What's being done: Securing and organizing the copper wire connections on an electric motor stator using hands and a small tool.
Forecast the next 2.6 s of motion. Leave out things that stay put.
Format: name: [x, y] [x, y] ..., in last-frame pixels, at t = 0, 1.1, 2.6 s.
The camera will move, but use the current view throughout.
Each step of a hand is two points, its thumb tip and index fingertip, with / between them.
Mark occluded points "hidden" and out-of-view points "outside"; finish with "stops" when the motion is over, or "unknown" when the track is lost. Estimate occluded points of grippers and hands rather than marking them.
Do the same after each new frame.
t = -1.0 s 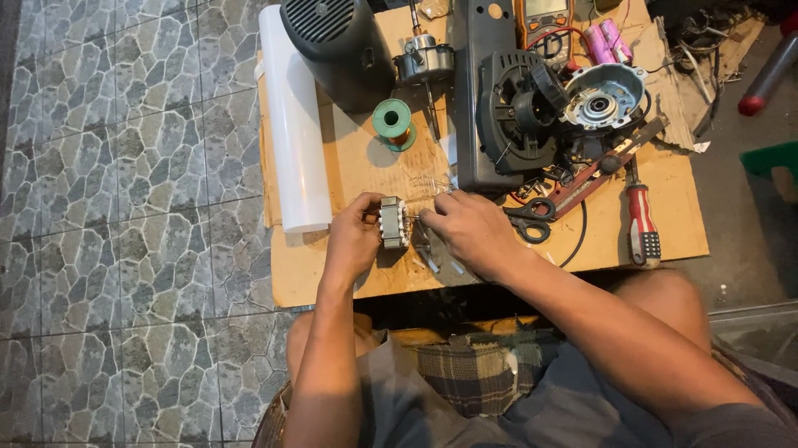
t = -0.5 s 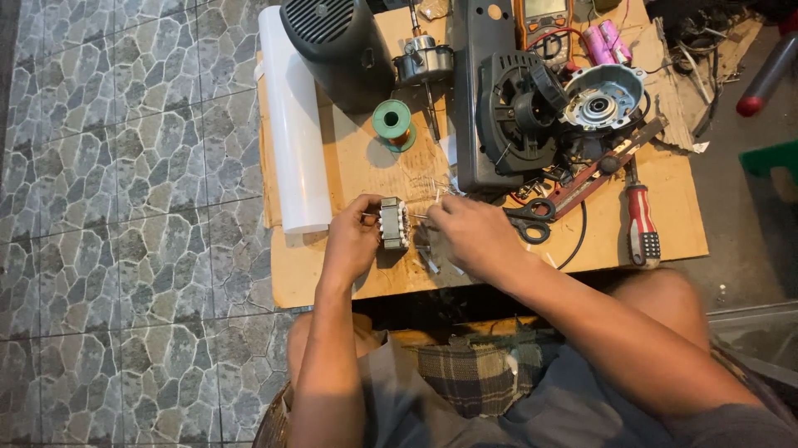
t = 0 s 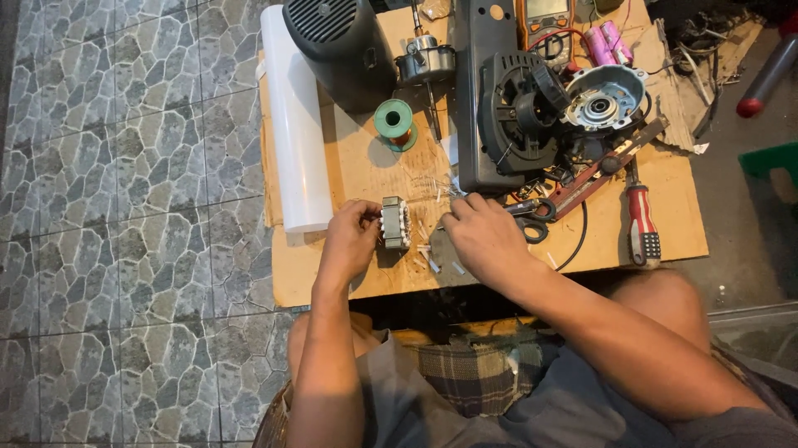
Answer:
right hand: [456, 229]/[454, 227] [424, 234]/[426, 231] [439, 243]/[425, 224]

